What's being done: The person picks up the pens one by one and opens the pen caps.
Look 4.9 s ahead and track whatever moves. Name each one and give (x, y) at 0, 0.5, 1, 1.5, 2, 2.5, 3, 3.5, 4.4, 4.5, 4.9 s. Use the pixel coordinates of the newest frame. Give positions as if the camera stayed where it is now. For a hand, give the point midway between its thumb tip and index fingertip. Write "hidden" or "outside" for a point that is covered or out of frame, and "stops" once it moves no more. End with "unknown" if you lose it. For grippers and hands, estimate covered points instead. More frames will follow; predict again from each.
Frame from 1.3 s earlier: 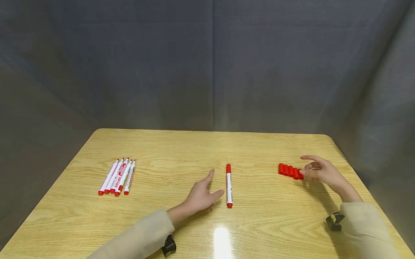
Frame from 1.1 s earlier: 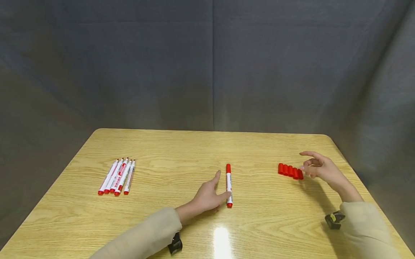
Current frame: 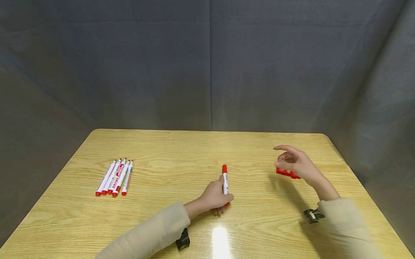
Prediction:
white marker pen with red end: (226, 189) (229, 186) (236, 184) (234, 180) (234, 189) (221, 181) (203, 176) (184, 170) (151, 170) (149, 171) (137, 170)
red pen cap: (224, 169) (227, 164) (239, 161) (241, 157) (251, 153) (260, 150) (261, 154) (263, 155) (268, 156) (268, 156) (274, 157)
left hand: (227, 181) (229, 181) (235, 182) (235, 177) (234, 185) (223, 179) (205, 173) (188, 169) (157, 168) (155, 168) (144, 167)
right hand: (271, 155) (257, 154) (240, 153) (235, 153) unknown

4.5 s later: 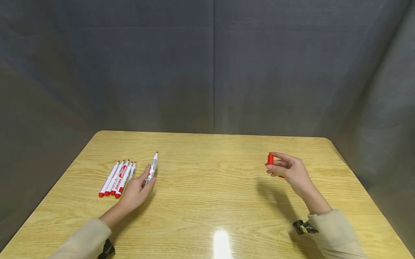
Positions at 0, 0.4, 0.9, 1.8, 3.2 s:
white marker pen with red end: (151, 172) (140, 171) (137, 177) (138, 178) (138, 181)
red pen cap: (270, 159) (276, 160) (286, 161) (306, 167) (310, 173)
left hand: (157, 169) (146, 169) (144, 174) (144, 178) (140, 171)
right hand: (266, 157) (271, 158) (280, 159) (298, 165) (303, 170)

